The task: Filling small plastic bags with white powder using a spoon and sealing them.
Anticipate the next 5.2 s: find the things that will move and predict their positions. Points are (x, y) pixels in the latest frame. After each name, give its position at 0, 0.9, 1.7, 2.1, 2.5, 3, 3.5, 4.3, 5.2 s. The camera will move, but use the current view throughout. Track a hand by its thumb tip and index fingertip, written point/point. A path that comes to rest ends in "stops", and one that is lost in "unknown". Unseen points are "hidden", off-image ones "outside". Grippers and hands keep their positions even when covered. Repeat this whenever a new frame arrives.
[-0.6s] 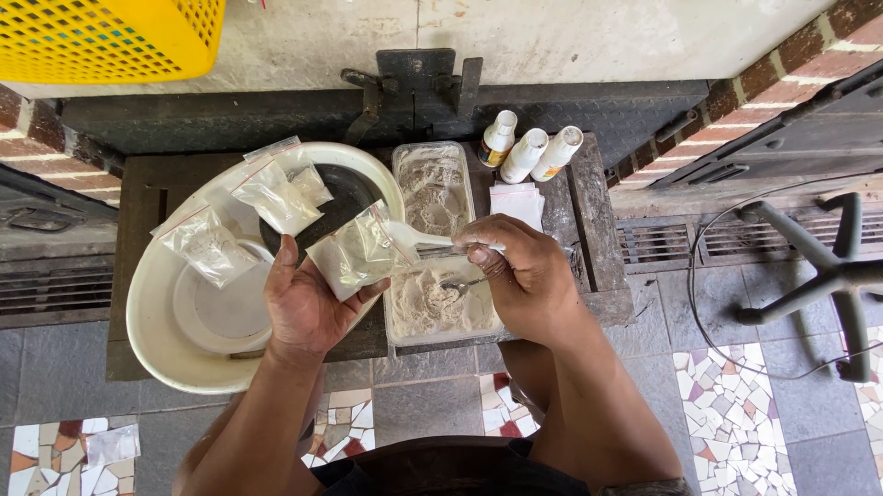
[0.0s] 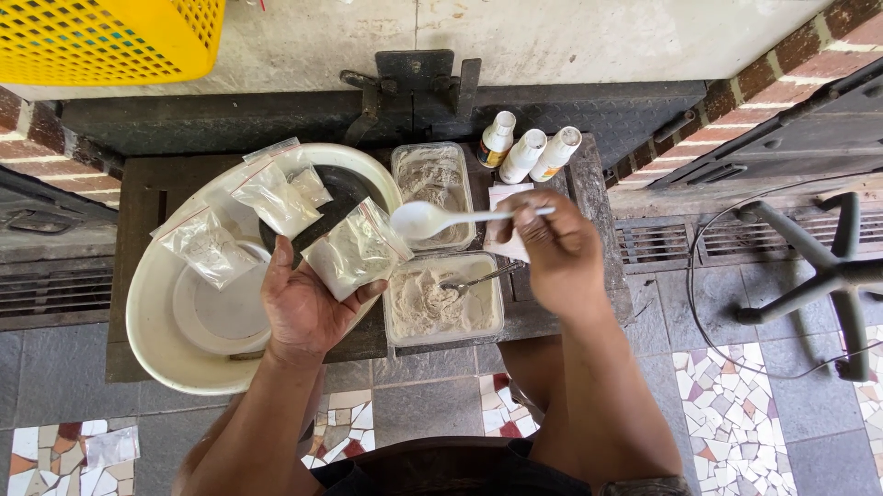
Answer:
small zip bag of white powder: (357, 249) (373, 257) (393, 254) (403, 254) (408, 266) (381, 241) (367, 247) (400, 270) (398, 260)
left hand: (276, 234)/(345, 226) (307, 246)/(360, 237) (334, 242)/(382, 239) (367, 269)/(388, 256) (396, 281)/(394, 266) (377, 265)/(381, 259) (369, 248)/(383, 258) (403, 294)/(399, 284) (373, 269)/(383, 262)
right hand: (524, 209)/(499, 211) (410, 260)/(419, 238) (424, 246)/(429, 251) (432, 248)/(437, 253) (436, 241)/(441, 250) (395, 271)/(406, 252) (402, 263)/(412, 250) (423, 252)/(428, 222) (437, 244)/(446, 249)

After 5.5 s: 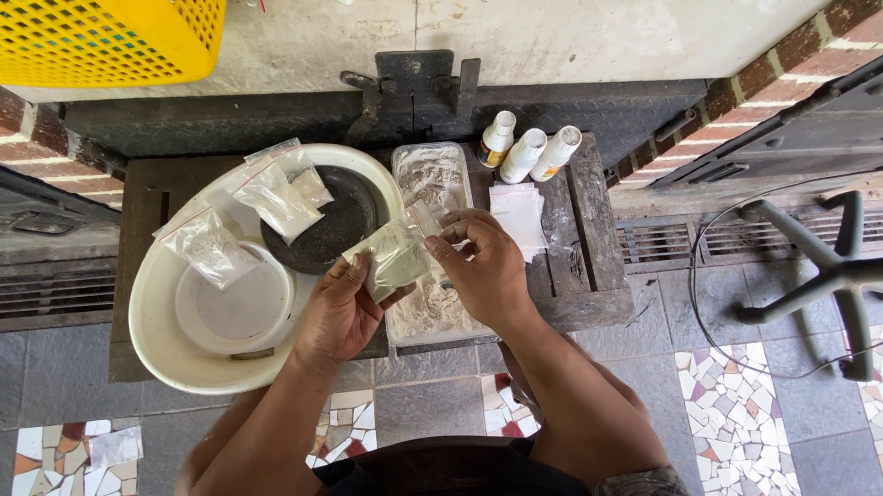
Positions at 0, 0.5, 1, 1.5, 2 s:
small zip bag of white powder: (393, 254) (384, 249) (374, 243) (367, 239) (365, 239)
white plastic spoon: (467, 218) (467, 218) (463, 219) (469, 197) (450, 209)
left hand: (357, 260)/(375, 250) (326, 237)/(367, 229) (305, 235)/(354, 226) (298, 231)/(347, 222) (295, 232)/(346, 222)
right hand: (432, 240)/(443, 244) (488, 197)/(494, 194) (476, 212)/(476, 208) (482, 200)/(480, 196) (462, 217)/(458, 210)

